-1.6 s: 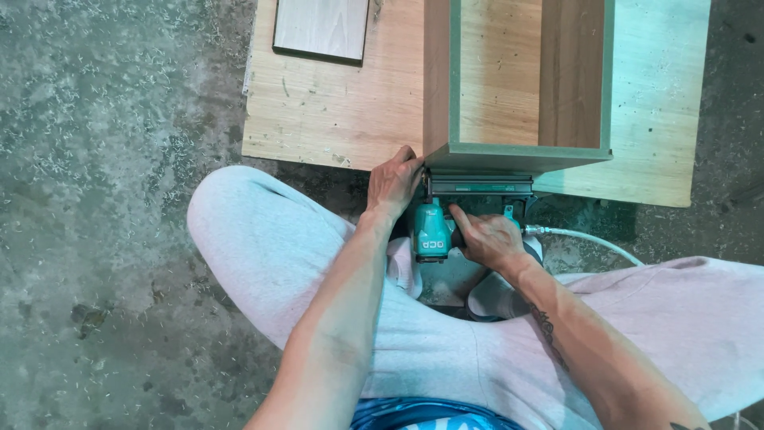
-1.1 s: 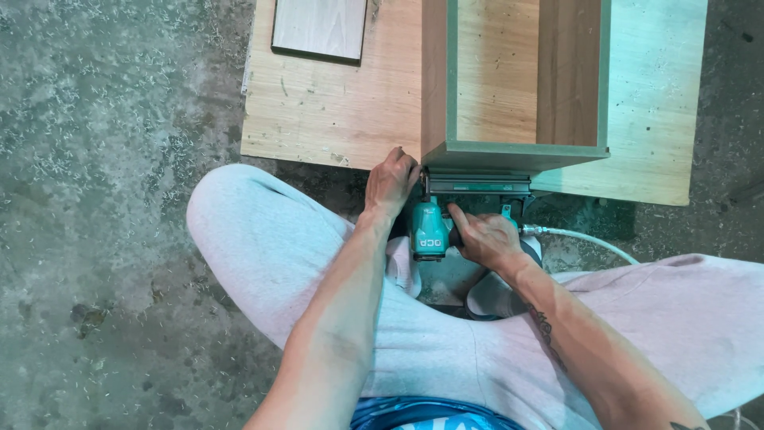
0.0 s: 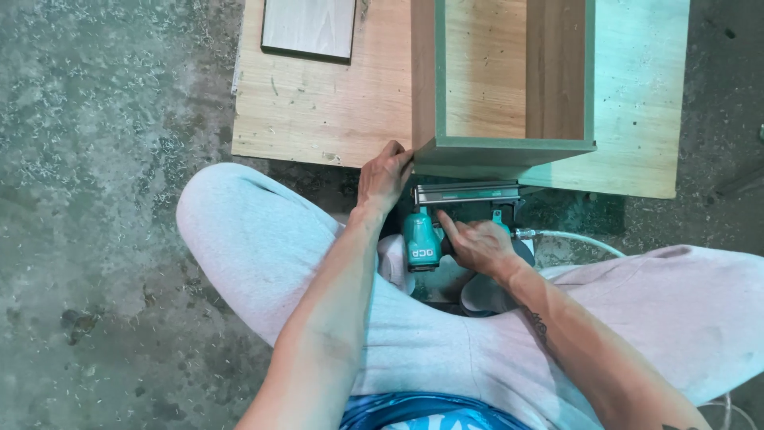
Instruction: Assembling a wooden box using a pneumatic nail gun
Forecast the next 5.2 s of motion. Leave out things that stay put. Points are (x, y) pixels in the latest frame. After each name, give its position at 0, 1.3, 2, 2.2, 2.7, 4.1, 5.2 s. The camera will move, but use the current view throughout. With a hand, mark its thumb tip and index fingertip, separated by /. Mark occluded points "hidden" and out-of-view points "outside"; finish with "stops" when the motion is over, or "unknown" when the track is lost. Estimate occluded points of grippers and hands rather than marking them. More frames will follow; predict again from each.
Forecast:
teal pneumatic nail gun: (451, 220) (455, 209) (456, 204) stops
left hand: (412, 166)/(410, 162) (411, 164)/(416, 147) (397, 156)/(417, 147) stops
right hand: (459, 249)/(443, 211) (462, 252)/(448, 202) (461, 239)/(448, 194) (460, 239)/(448, 194) (462, 238)/(450, 196) (459, 231)/(450, 192) (460, 232)/(454, 199)

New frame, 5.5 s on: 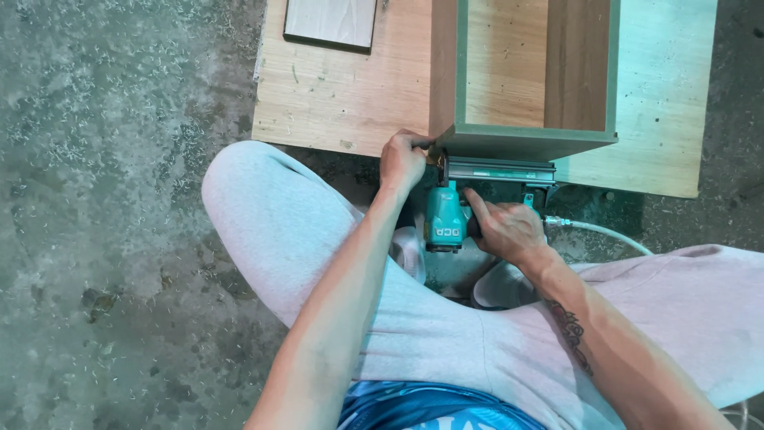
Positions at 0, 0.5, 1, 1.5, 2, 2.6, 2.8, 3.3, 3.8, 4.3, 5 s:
teal pneumatic nail gun: (477, 202) (481, 200) (480, 200) (479, 199) (488, 200) (744, 166) (747, 150) (712, 153) (736, 163) stops
three-sided wooden box frame: (528, 70) (528, 70) (528, 70) (528, 70) (528, 70) (528, 70) (528, 70) (528, 70) (543, 24) (523, 46) (487, 52)
left hand: (414, 151)/(433, 141) (415, 150)/(434, 140) (414, 150)/(434, 140) (416, 149)/(435, 139) (419, 149)/(435, 137) (439, 167)/(431, 134) (443, 171)/(432, 138) (432, 172)/(435, 146) (462, 124)/(442, 94) (390, 118)/(362, 82) (346, 113)/(337, 103)
right hand: (478, 233)/(470, 191) (479, 233)/(472, 185) (478, 229)/(471, 185) (476, 227)/(472, 188) (486, 233)/(477, 188) (737, 213)/(730, 155) (718, 175)/(742, 142) (679, 183)/(707, 157) (579, 54)/(594, 52) (539, 121)/(551, 122) (566, 88)/(565, 84)

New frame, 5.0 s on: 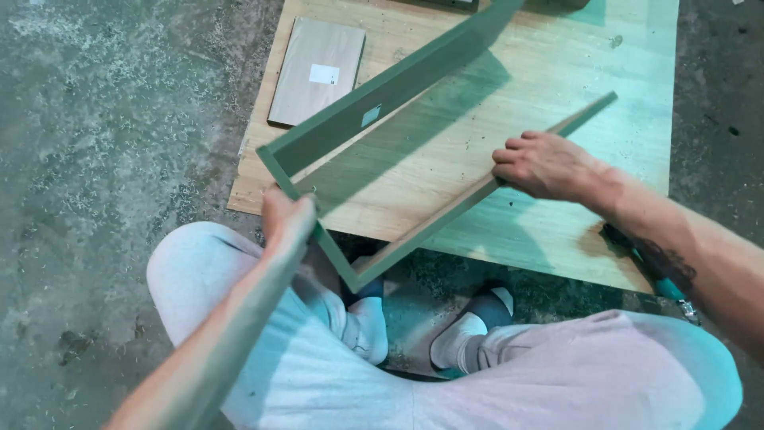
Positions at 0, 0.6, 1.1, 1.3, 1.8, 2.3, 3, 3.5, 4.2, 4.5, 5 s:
three-sided wooden box frame: (424, 149) (408, 118) (475, 145) (488, 145) (477, 142) (432, 139) (408, 123) (396, 146) (441, 138) (443, 146) (434, 147)
left hand: (305, 200)/(300, 190) (319, 13)/outside (428, 9)/(446, 3) outside (437, 150)/(401, 105) (373, 136)/(367, 92) (437, 275)/(423, 223) outside outside outside (411, 44)/(402, 26)
right hand: (507, 176)/(506, 173) (387, 210)/(399, 204) (391, 191)/(405, 189) (408, 170)/(426, 169) (542, 190)/(555, 187) (467, 212)/(473, 223) (492, 123)/(479, 113) (542, 73)/(504, 75) (570, 82)/(545, 62) (585, 91)/(558, 73) (593, 93)/(564, 82)

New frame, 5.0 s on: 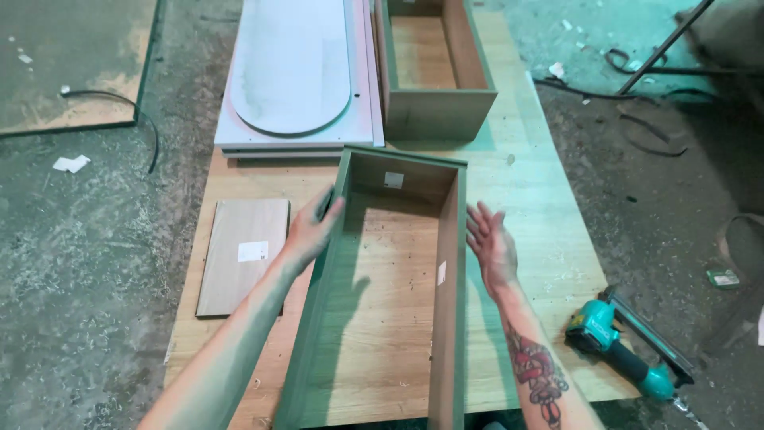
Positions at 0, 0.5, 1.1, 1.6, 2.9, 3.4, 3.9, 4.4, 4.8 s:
three-sided wooden box frame: (384, 281) (394, 254) (421, 254) (422, 262) (402, 259) (396, 232) stops
left hand: (342, 203)/(333, 187) (332, 300)/(310, 263) (357, 331)/(330, 277) (366, 333)/(334, 283) (341, 317)/(328, 318) (342, 294)/(333, 296) (306, 258)/(272, 252) (298, 276)/(238, 250) (281, 273)/(243, 245)
right hand: (500, 211)/(478, 201) (458, 257)/(467, 244) (478, 175)/(478, 167) (475, 175)/(488, 153) (458, 313)/(467, 294) (455, 276)/(464, 256) (477, 273)/(491, 258) (523, 346)/(528, 329) (531, 342)/(530, 325)

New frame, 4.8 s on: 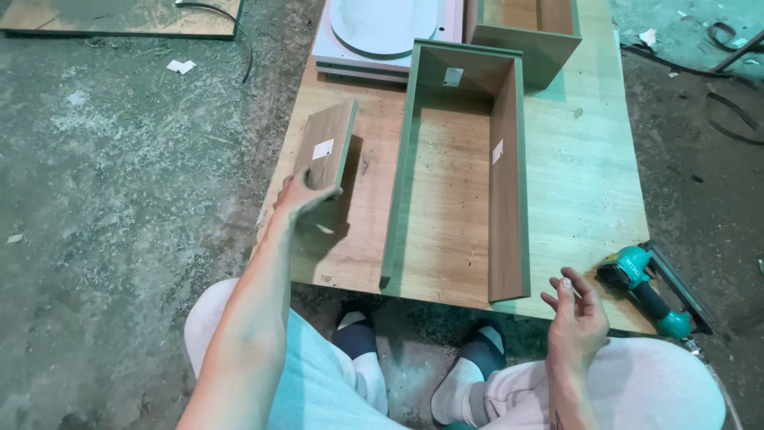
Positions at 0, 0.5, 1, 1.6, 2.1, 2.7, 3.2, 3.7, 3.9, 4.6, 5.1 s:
small wooden panel with white label: (325, 153) (310, 171) (306, 152) (421, 151) (464, 293) (448, 288) (445, 291) (441, 304) stops
left hand: (340, 196)/(308, 168) (275, 202)/(266, 179) (273, 163)/(278, 173) (330, 211)/(348, 209) (371, 312)/(360, 276) (407, 296)/(380, 275) (386, 299)/(378, 277) (377, 313)/(374, 301) (375, 314)/(375, 303) (375, 307)/(377, 299) (466, 308)/(472, 267)
right hand: (564, 285)/(567, 272) (574, 294)/(574, 282) (567, 292)/(568, 281) (579, 229)/(525, 208) (469, 297)/(476, 290) (450, 286)/(445, 283) (488, 297)/(519, 267) (488, 310)/(498, 308) (486, 311)/(491, 315) (478, 307)/(484, 312) (500, 302)/(484, 299)

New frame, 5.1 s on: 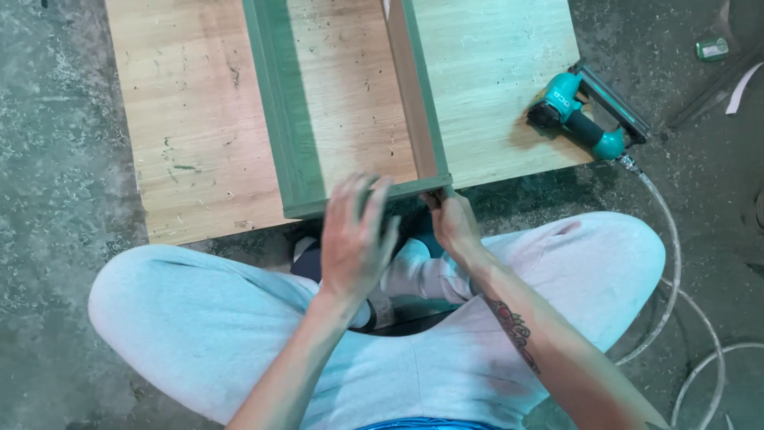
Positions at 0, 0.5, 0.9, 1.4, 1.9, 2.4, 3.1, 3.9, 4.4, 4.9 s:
small wooden panel with white label: (380, 196) (354, 197) (354, 196) (349, 195) (345, 194) (344, 196) (348, 195) stops
left hand: (387, 220)/(379, 176) (429, 193)/(438, 160) (427, 193)/(436, 161) (421, 191)/(435, 159) (420, 192)/(433, 160) (417, 193)/(431, 163) stops
right hand: (443, 180)/(426, 181) (424, 197)/(425, 202) (420, 194)/(421, 194) (413, 195)/(422, 182) (413, 195)/(416, 182) (416, 196)/(419, 181) (422, 195)/(422, 186) (435, 184)/(434, 171) stops

